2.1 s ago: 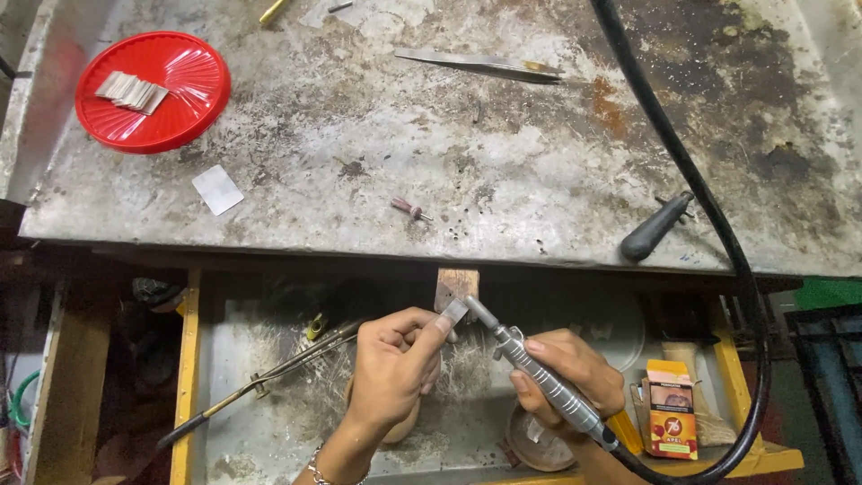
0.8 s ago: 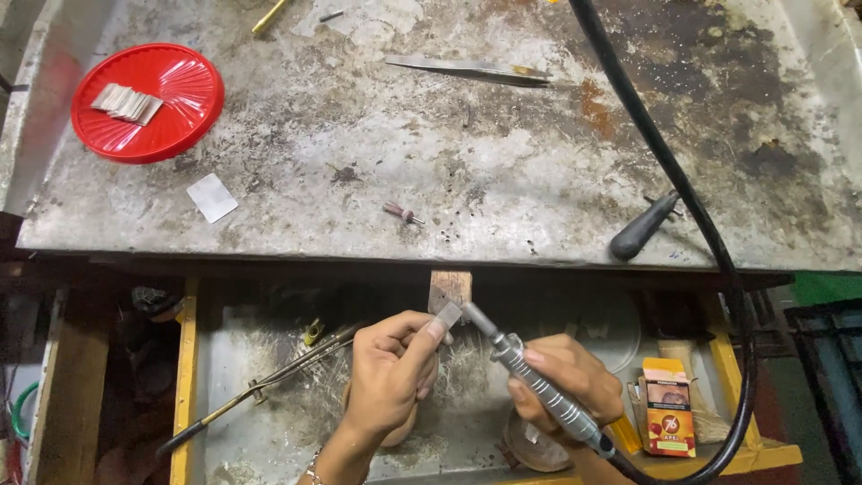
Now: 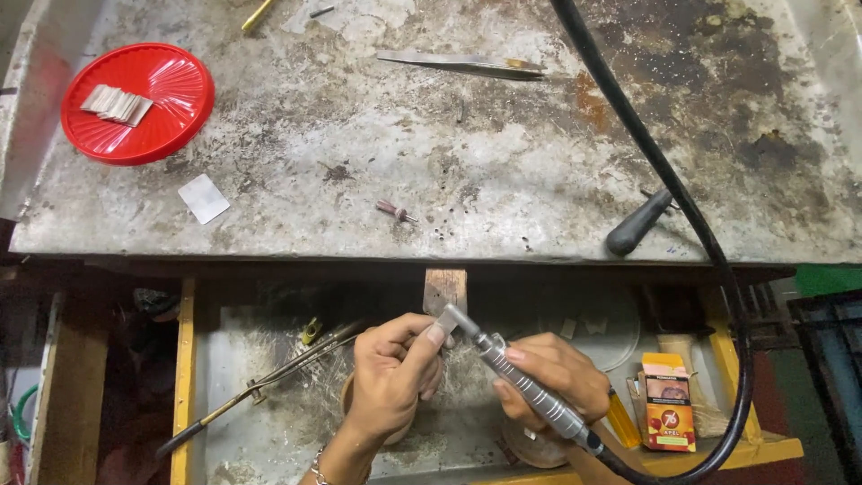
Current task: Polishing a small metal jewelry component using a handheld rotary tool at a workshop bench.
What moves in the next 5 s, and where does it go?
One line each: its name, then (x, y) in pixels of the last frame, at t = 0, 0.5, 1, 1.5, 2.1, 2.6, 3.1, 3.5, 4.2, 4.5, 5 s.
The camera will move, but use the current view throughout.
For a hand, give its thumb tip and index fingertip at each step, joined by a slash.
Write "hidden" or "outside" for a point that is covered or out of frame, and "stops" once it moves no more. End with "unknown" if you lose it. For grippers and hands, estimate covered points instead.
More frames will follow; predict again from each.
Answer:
silver rotary tool handpiece with black cable: (525, 387) (521, 391) (523, 395) (521, 389) (574, 367) (616, 453) (609, 468) outside (663, 420) (608, 375) (574, 370)
small rectangular silver jewelry plate: (447, 321) (453, 318) (452, 322) (451, 322) (467, 350) (506, 442) (524, 474) outside (457, 336) (450, 303) (442, 295)
left hand: (440, 328)/(451, 345) (445, 334)/(466, 335) (439, 336)/(463, 338) (437, 337)/(456, 338) (453, 361)/(461, 383) (490, 452)/(492, 474) outside outside/(486, 480) (449, 347)/(461, 364) (443, 312)/(456, 331) (432, 301)/(444, 316)
right hand: (498, 380)/(509, 356) (495, 390)/(505, 364) (494, 393)/(506, 368) (497, 398)/(505, 357) (540, 354)/(547, 357) (541, 484)/(584, 454) outside/(579, 463) outside/(560, 479) (630, 421)/(610, 384) (574, 367)/(575, 337) (556, 370)/(567, 335)

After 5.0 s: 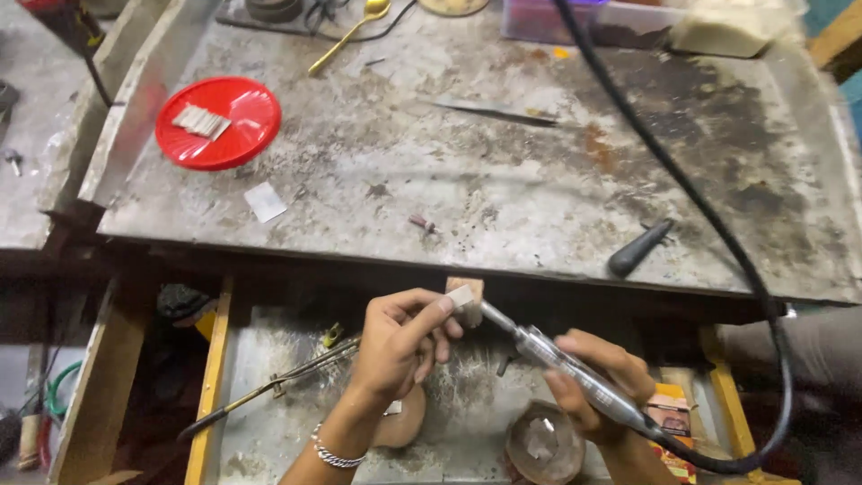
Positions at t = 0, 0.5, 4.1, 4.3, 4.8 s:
silver rotary tool handpiece with black cable: (571, 372) (543, 391) (521, 355) (519, 350) (554, 326)
small rectangular silver jewelry plate: (459, 298) (468, 307) (507, 334) (507, 328) (470, 306)
left hand: (450, 302)/(459, 317) (461, 312)/(469, 324) (500, 345)/(511, 343) (497, 343)/(506, 345) (463, 315)/(476, 311)
right hand: (555, 371)/(567, 341) (511, 385)/(518, 372) (612, 392)/(651, 325) (498, 373)/(518, 295) (539, 331)/(549, 286)

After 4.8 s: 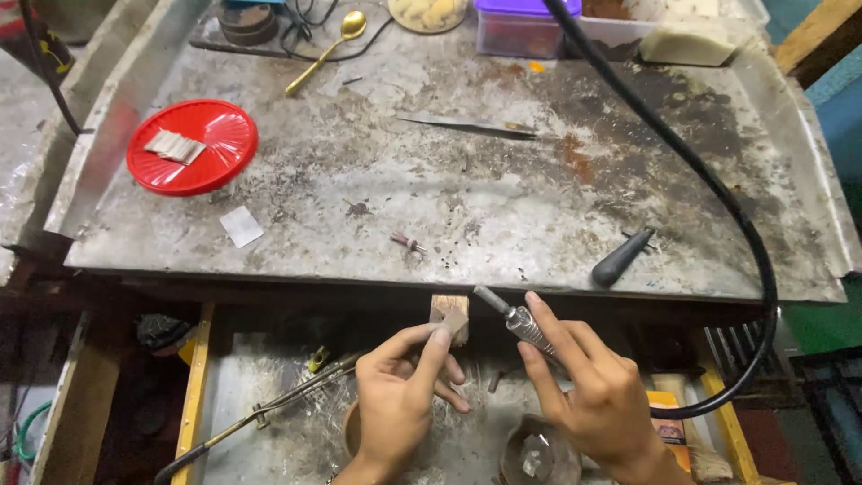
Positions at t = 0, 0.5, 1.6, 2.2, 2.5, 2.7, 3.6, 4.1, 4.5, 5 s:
silver rotary tool handpiece with black cable: (539, 338) (523, 344) (511, 357) (520, 351) (509, 354) (516, 346) (506, 357) (506, 357) (526, 344) (511, 356)
right hand: (524, 344)/(531, 297) (513, 354)/(517, 312) (501, 367)/(504, 325) (510, 360)/(517, 319) (498, 364)/(503, 323) (507, 354)/(513, 315) (498, 367)/(501, 326) (500, 366)/(503, 325) (515, 353)/(524, 314) (500, 364)/(506, 323)

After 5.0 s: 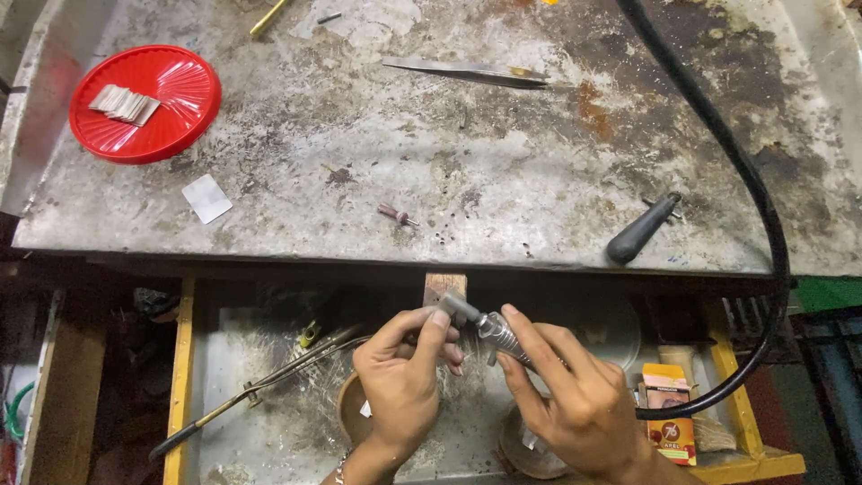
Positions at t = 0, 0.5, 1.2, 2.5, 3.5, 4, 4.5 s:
silver rotary tool handpiece with black cable: (513, 345) (519, 338) (506, 346) (506, 340) (503, 342) (530, 332) (503, 339)
right hand: (501, 353)/(509, 309) (507, 346)/(516, 305) (497, 354)/(503, 312) (496, 349)/(504, 307) (493, 350)/(499, 310) (519, 338)/(529, 297) (496, 348)/(501, 309)

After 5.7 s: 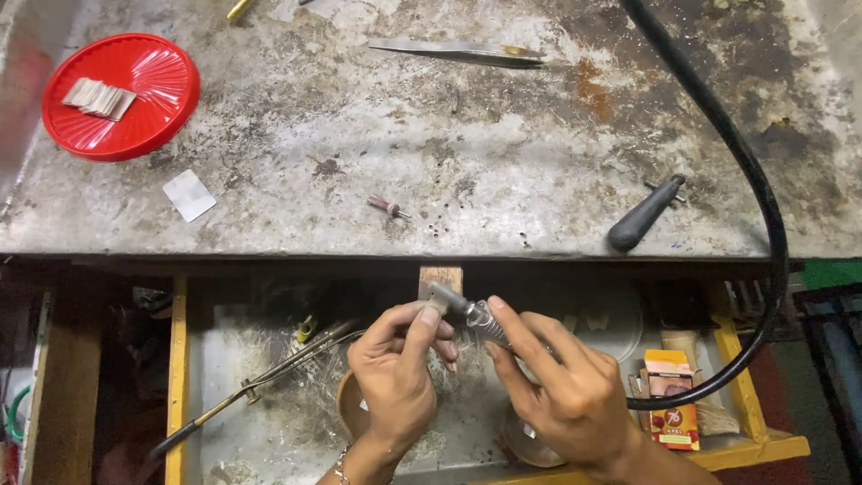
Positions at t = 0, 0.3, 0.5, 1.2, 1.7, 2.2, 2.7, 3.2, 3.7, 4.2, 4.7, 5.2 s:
silver rotary tool handpiece with black cable: (500, 334) (496, 337) (497, 333) (497, 335) (536, 318) (516, 329) (497, 340) (503, 334) (498, 332) (491, 338) (488, 331) (489, 329)
right hand: (490, 344)/(493, 306) (488, 347)/(490, 309) (489, 344)/(492, 305) (487, 345)/(491, 308) (523, 324)/(533, 286) (508, 336)/(510, 300) (494, 346)/(492, 313) (496, 342)/(494, 309) (490, 342)/(490, 308) (483, 340)/(482, 305) stops

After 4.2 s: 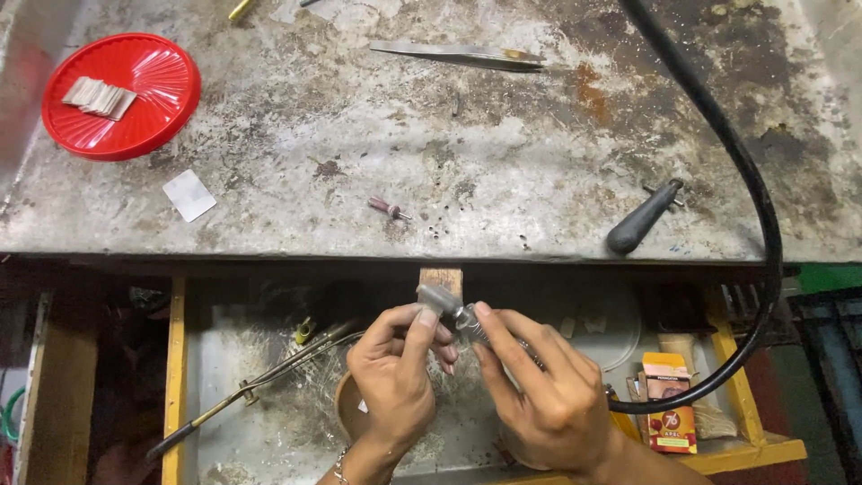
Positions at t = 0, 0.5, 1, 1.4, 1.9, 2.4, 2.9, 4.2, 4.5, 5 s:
silver rotary tool handpiece with black cable: (492, 339) (489, 333) (490, 331) (492, 331) (516, 323) (491, 337) (492, 331) (490, 342) (496, 334) (496, 334)
right hand: (484, 342)/(483, 307) (481, 339)/(481, 304) (481, 341)/(481, 305) (488, 337)/(488, 301) (506, 328)/(513, 293) (484, 342)/(483, 308) stops

